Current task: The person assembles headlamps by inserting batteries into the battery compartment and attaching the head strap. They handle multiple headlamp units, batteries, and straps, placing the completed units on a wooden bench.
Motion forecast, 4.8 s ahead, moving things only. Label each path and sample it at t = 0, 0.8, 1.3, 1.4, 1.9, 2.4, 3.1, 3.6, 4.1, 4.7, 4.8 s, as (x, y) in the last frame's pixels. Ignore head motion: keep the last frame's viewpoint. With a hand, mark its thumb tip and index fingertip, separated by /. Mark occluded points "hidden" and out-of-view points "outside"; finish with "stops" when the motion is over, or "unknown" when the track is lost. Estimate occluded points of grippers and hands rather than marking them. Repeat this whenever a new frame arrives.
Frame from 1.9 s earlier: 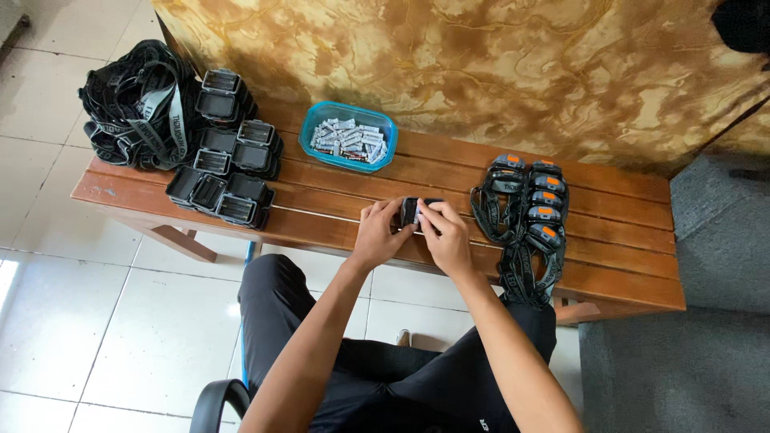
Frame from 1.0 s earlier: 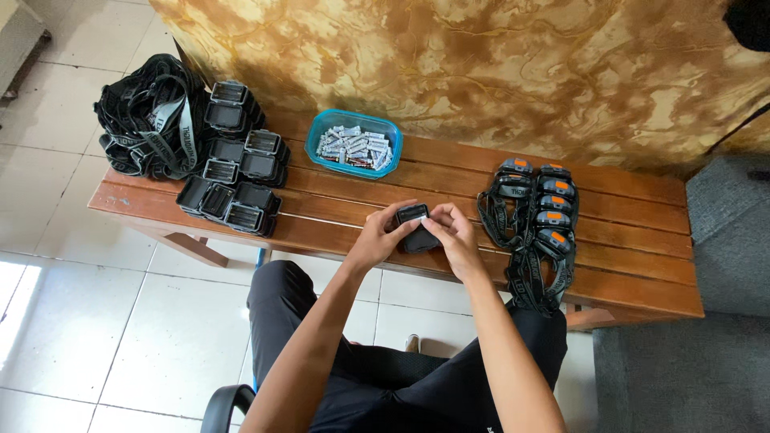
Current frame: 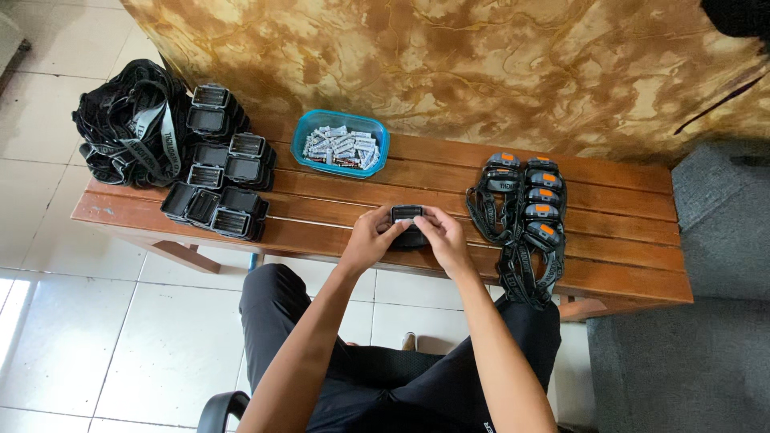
white AAA battery: hidden hidden hidden hidden hidden (390, 148) (442, 223) (435, 225) (417, 233) (400, 220) (399, 221)
left hand: (410, 224)/(405, 218) (402, 218)/(399, 202) (407, 222)/(401, 211) (406, 222)/(399, 212) (405, 221)/(398, 210) (392, 209)/(398, 203) (398, 213)/(403, 210) (397, 213)/(403, 208) (398, 211)/(408, 197) (398, 209)/(412, 205) (396, 208)/(411, 204)
right hand: (416, 218)/(417, 206) (414, 175)/(415, 177) (378, 156)/(381, 150) (376, 154)/(382, 146) (373, 154)/(383, 153) (396, 151)/(393, 143) (442, 232)/(440, 218) (439, 234)/(436, 214) (411, 239)/(406, 226) (400, 223)/(397, 212) (400, 222)/(396, 211)

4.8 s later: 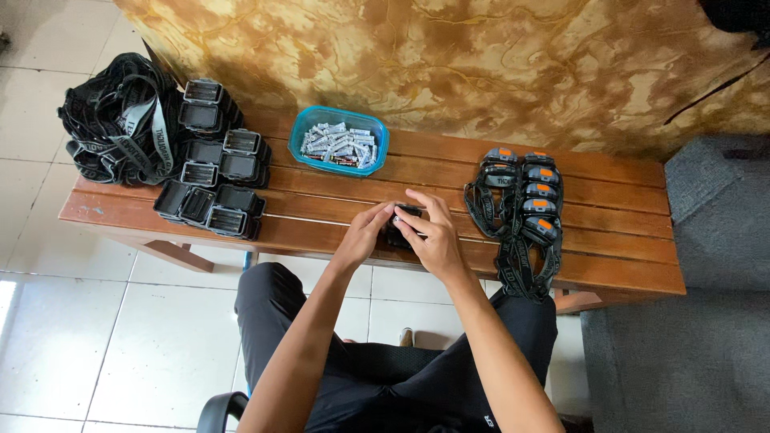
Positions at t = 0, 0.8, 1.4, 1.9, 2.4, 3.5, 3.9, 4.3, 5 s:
white AAA battery: (397, 218) (395, 216) (396, 211) (400, 218) (403, 219) (407, 210) (411, 207) (411, 211) hidden
white AAA battery: hidden hidden hidden hidden hidden hidden hidden (379, 184) (404, 210)
left hand: (395, 205)/(409, 201) (390, 206)/(406, 207) (383, 206)/(396, 198) (392, 213)/(399, 205) (400, 218)/(406, 203) (352, 153)/(355, 142) (339, 149)/(340, 150) (374, 173)/(378, 169) (401, 204)/(400, 200)
right hand: (399, 219)/(394, 208) (399, 217)/(395, 216) (416, 214)/(414, 195) (409, 213)/(408, 203) (403, 221)/(406, 206) (415, 211)/(417, 201) (418, 208)/(421, 199) (417, 208)/(417, 198) (408, 219)/(420, 203)

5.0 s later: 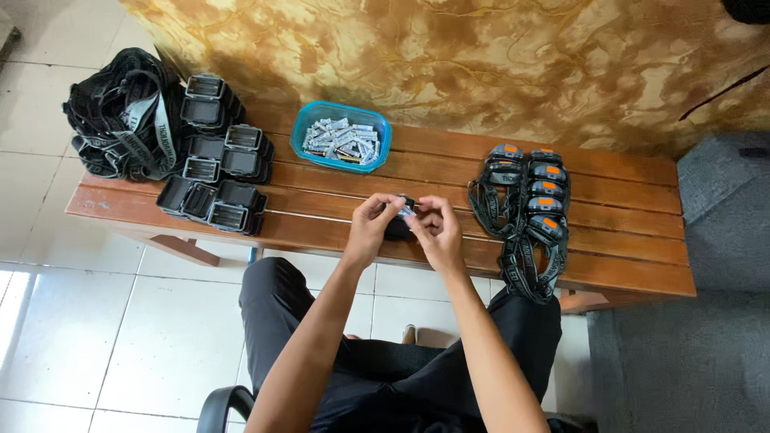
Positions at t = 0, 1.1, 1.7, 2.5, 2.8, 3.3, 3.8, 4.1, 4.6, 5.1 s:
black and gray headlamp with orange button: (401, 219) (408, 222) (402, 224) (408, 226) (410, 229) (414, 203) (411, 203) (417, 207) (410, 215) (417, 214)
white AAA battery: hidden (409, 217) (404, 219) (408, 221) (412, 215) (417, 204) (414, 208) hidden hidden hidden
white AAA battery: hidden (409, 213) (405, 213) (410, 215) (415, 211) (423, 204) (418, 212) hidden hidden hidden
white AAA battery: (405, 208) (425, 208) (409, 209) (411, 209) (415, 213) (429, 206) (423, 216) hidden hidden hidden
left hand: (402, 202)/(401, 198) (395, 202)/(407, 193) (395, 200)/(410, 195) (398, 202)/(411, 196) (407, 210)/(414, 195) (409, 215)/(413, 204) (388, 200)/(401, 188) (411, 215)/(416, 194) (393, 203)/(410, 202) (409, 222)/(408, 200)
right hand: (410, 217)/(422, 201) (424, 212)/(436, 207) (417, 214)/(420, 210) (421, 211)/(418, 211) (416, 217)/(416, 208) (430, 209)/(433, 207) (419, 216)/(428, 199) (421, 218)/(428, 204) (410, 227)/(420, 201) (417, 222)/(423, 204)

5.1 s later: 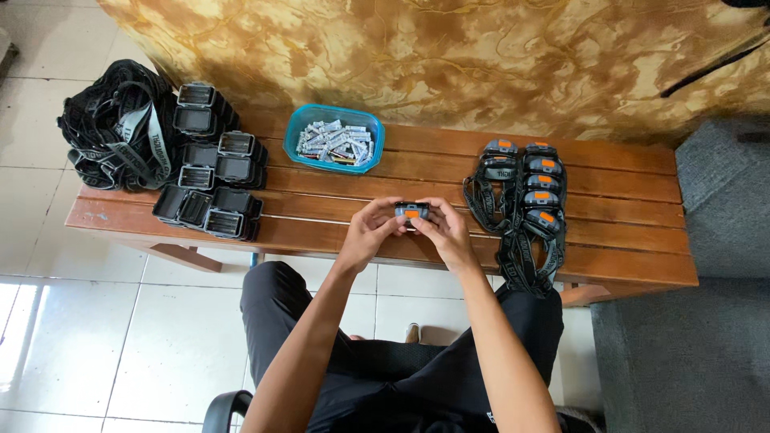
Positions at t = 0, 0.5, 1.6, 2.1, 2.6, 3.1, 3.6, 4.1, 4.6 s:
black head strap with gray lettering: hidden hidden hidden hidden (107, 108) (120, 100) (122, 104) (334, 162) (400, 234)
left hand: (404, 219)/(401, 198) (403, 213)/(403, 201) (117, 139)/(94, 138) (92, 123)/(79, 109) (91, 106)/(80, 88) (136, 111)/(112, 119) (91, 86)/(80, 91) (315, 133)/(321, 115) (413, 210)/(413, 190)
right hand: (411, 220)/(417, 201) (415, 218)/(419, 205) (407, 222)/(423, 212) (406, 222)/(424, 211) (407, 220)/(425, 208) (407, 223)/(425, 211) (407, 222)/(425, 211) (416, 215)/(434, 201) (421, 214)/(434, 194)

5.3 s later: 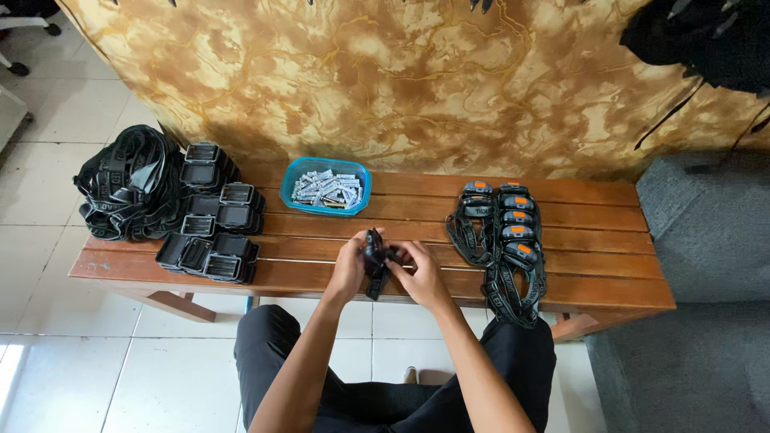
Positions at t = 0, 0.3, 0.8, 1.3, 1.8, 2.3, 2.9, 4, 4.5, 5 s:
black and gray headlamp with orange button: (373, 245) (364, 245) (379, 257) (373, 254) (349, 245) (356, 250) (345, 253) (365, 261) (354, 245) (370, 246)
black head strap with gray lettering: (379, 272) (387, 266) (412, 283) (410, 279) (414, 254) (413, 238) (427, 253) (400, 293) (401, 283) (405, 265)
left hand: (362, 236)/(379, 227) (354, 228)/(376, 229) (409, 269)/(399, 243) (396, 257)/(393, 243) (367, 242)/(364, 228) (363, 236)/(359, 234) (352, 245)/(353, 234) (373, 260)/(378, 231) (354, 238)/(361, 220) (376, 245)/(373, 230)
right hand: (387, 263)/(388, 245) (421, 243)/(414, 242) (400, 241)/(401, 240) (396, 258)/(390, 239) (447, 273)/(446, 262) (453, 231)/(454, 212) (429, 251)/(429, 219) (421, 288)/(417, 259) (424, 253)/(424, 248) (421, 236)/(417, 242)

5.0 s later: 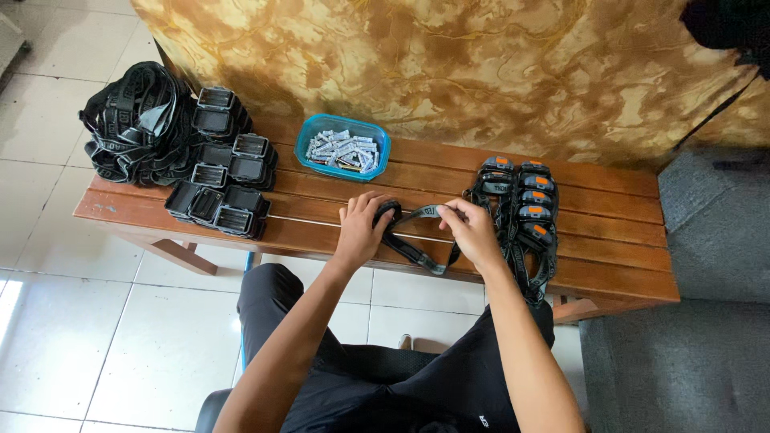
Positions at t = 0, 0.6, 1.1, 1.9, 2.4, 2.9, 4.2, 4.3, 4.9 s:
black head strap with gray lettering: (421, 237) (453, 239) (416, 265) (424, 257) (419, 251) (430, 233) (426, 236) (427, 238) (414, 264)
left hand: (392, 214)/(390, 199) (444, 257)/(432, 205) (418, 264)/(425, 245) (425, 274)/(415, 252) (423, 260)/(425, 246) (408, 239)/(409, 216) (401, 255)/(397, 227) (390, 242)/(387, 228) (422, 275)/(426, 242)
right hand: (441, 209)/(436, 215) (460, 232)/(455, 232) (464, 270)/(463, 228) (445, 261)/(439, 241) (426, 252)/(430, 253) (476, 217)/(469, 233) (464, 235)/(469, 225) (466, 245)/(473, 230) (423, 271)/(426, 245)

